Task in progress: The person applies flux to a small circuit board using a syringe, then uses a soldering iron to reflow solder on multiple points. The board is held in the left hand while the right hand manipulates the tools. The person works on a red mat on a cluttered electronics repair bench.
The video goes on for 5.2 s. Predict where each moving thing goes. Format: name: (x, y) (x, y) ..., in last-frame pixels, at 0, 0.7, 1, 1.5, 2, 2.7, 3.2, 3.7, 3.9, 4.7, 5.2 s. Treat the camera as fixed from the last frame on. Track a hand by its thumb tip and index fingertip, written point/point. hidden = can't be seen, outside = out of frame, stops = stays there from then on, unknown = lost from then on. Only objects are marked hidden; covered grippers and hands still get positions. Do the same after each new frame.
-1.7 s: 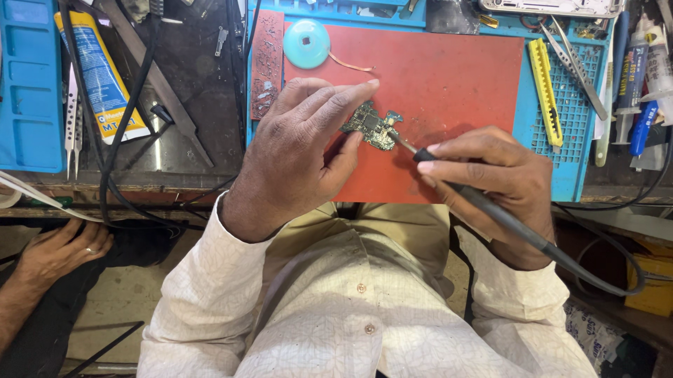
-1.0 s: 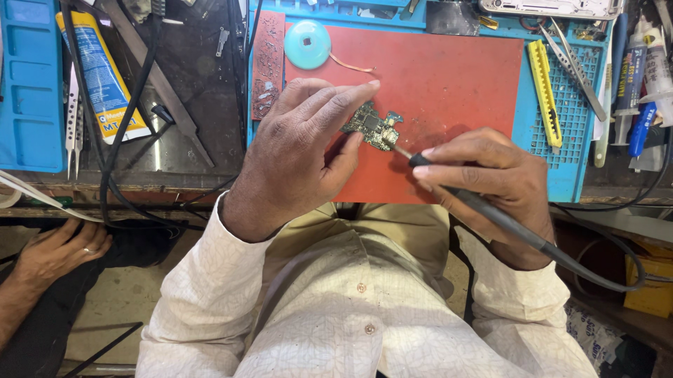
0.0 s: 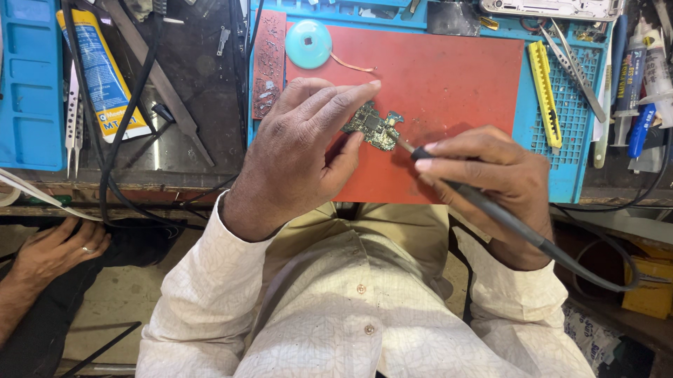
right hand: (422, 186)/(419, 167) (425, 188)/(422, 171) (425, 189)/(423, 170) (429, 188)/(425, 172) (429, 186)/(424, 171) (436, 186)/(431, 169) (436, 191)/(428, 175) (435, 193)/(428, 178) (434, 191)/(429, 176) (430, 192)/(428, 177) (429, 191)/(425, 177)

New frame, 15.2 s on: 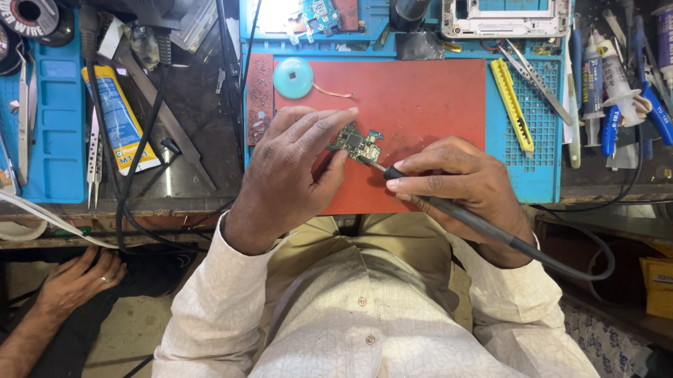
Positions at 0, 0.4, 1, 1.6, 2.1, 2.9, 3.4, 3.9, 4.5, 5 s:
black and grey soldering iron: (444, 207) (445, 204) (452, 204) (452, 202) (447, 208) (480, 191) (489, 173) (496, 186) (461, 208) (450, 205)
right hand: (401, 201)/(393, 183) (400, 200)/(393, 184) (407, 203)/(399, 187) (407, 201)/(399, 184) (404, 203)/(396, 185) (437, 188)/(437, 169) (502, 166)/(468, 163) (491, 182)/(474, 165) (430, 200)/(432, 178) (418, 200)/(418, 177)

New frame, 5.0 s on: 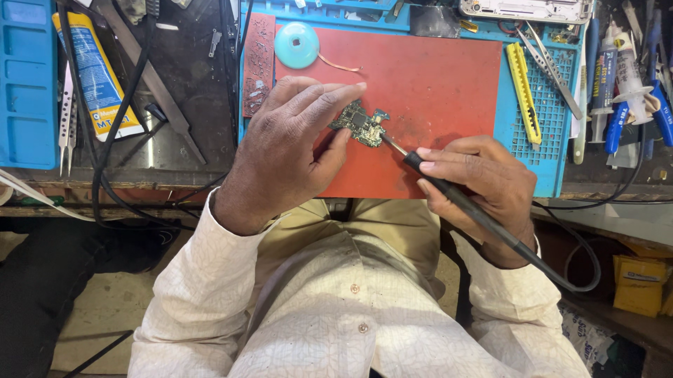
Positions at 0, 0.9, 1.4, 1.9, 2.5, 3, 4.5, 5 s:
black and grey soldering iron: (454, 194) (461, 194) (463, 194) (464, 187) stops

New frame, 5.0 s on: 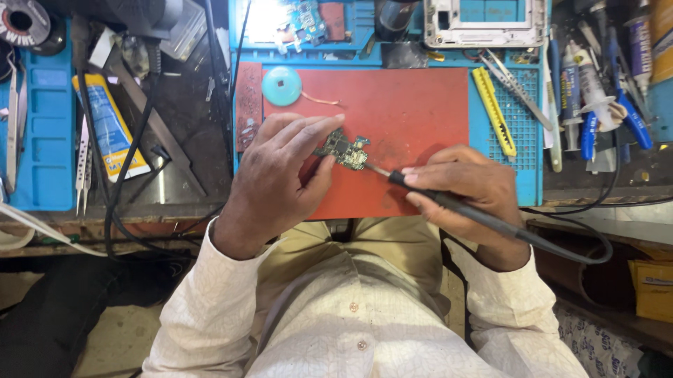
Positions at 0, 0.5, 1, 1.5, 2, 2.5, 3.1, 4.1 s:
black and grey soldering iron: (446, 202) (445, 198) (443, 199) (443, 196) (443, 202) (442, 197) (437, 201) (432, 202)
right hand: (415, 200)/(411, 175) (414, 200)/(408, 174) (413, 199)/(407, 173) (410, 199)/(406, 174) (410, 200)/(406, 175) (409, 201)/(405, 175) (405, 201)/(400, 174) (400, 202)/(395, 172)

